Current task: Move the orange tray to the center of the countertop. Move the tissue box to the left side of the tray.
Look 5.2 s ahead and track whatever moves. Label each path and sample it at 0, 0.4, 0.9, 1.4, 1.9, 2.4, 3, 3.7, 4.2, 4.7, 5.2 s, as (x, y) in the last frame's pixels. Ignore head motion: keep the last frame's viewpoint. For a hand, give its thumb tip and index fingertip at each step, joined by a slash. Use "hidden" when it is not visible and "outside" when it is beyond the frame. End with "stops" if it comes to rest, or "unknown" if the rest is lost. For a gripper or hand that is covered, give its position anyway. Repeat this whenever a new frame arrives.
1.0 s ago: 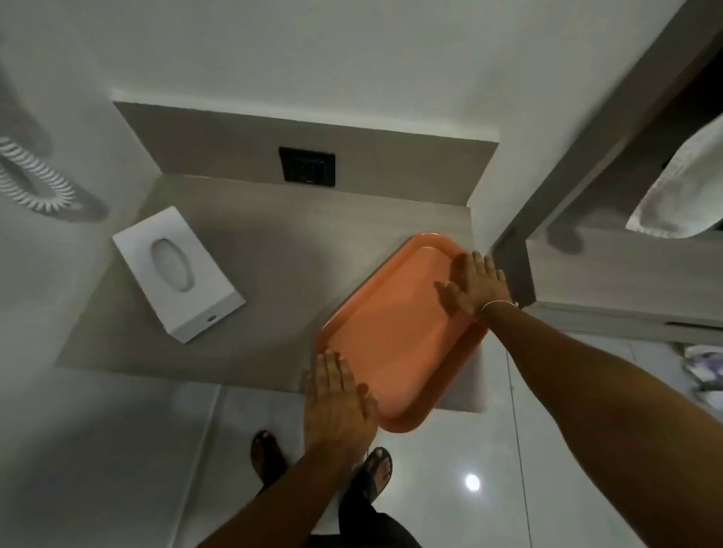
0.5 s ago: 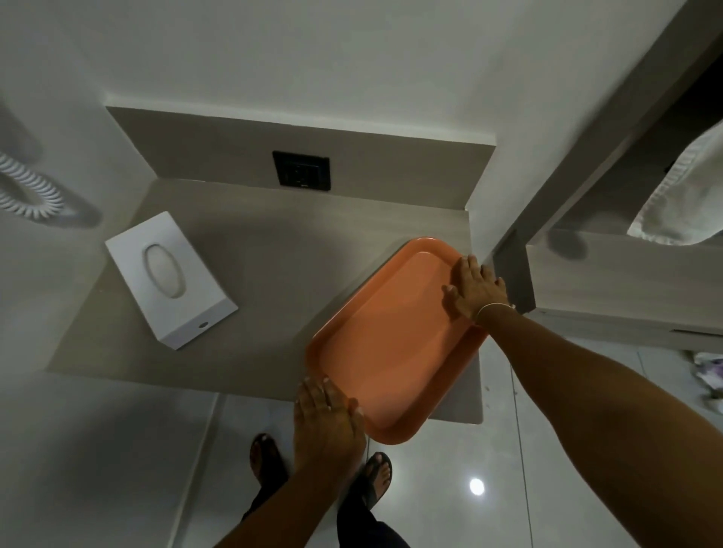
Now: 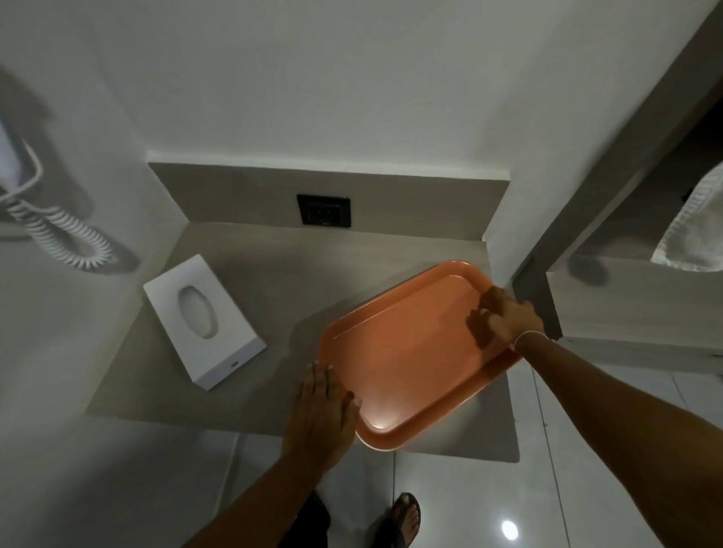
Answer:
orange plastic tray: (416, 353) (374, 299) (343, 287) (339, 276) (342, 271) stops
white tissue box: (202, 319) (202, 319) (202, 319) (202, 319) (202, 319) (202, 319) (201, 317) (199, 285) (202, 259) (192, 256) (190, 254)
left hand: (354, 398)/(330, 367) (286, 295)/(279, 264) (265, 275)/(266, 247) (306, 295)/(294, 267) (322, 340)/(309, 302) (286, 316)/(266, 278) (185, 336)/(164, 316) (168, 295)/(161, 269) (166, 265)/(169, 239) (155, 312)/(134, 293) (168, 349)/(159, 345)
right hand: (481, 311)/(482, 298) (447, 284)/(446, 279) (408, 284)/(417, 276) (374, 304)/(393, 273) (362, 337)/(378, 303) (326, 313)/(339, 278) (210, 314)/(210, 285) (194, 290)/(213, 260) (192, 265)/(215, 244) (192, 303)/(199, 274) (204, 329)/(195, 290)

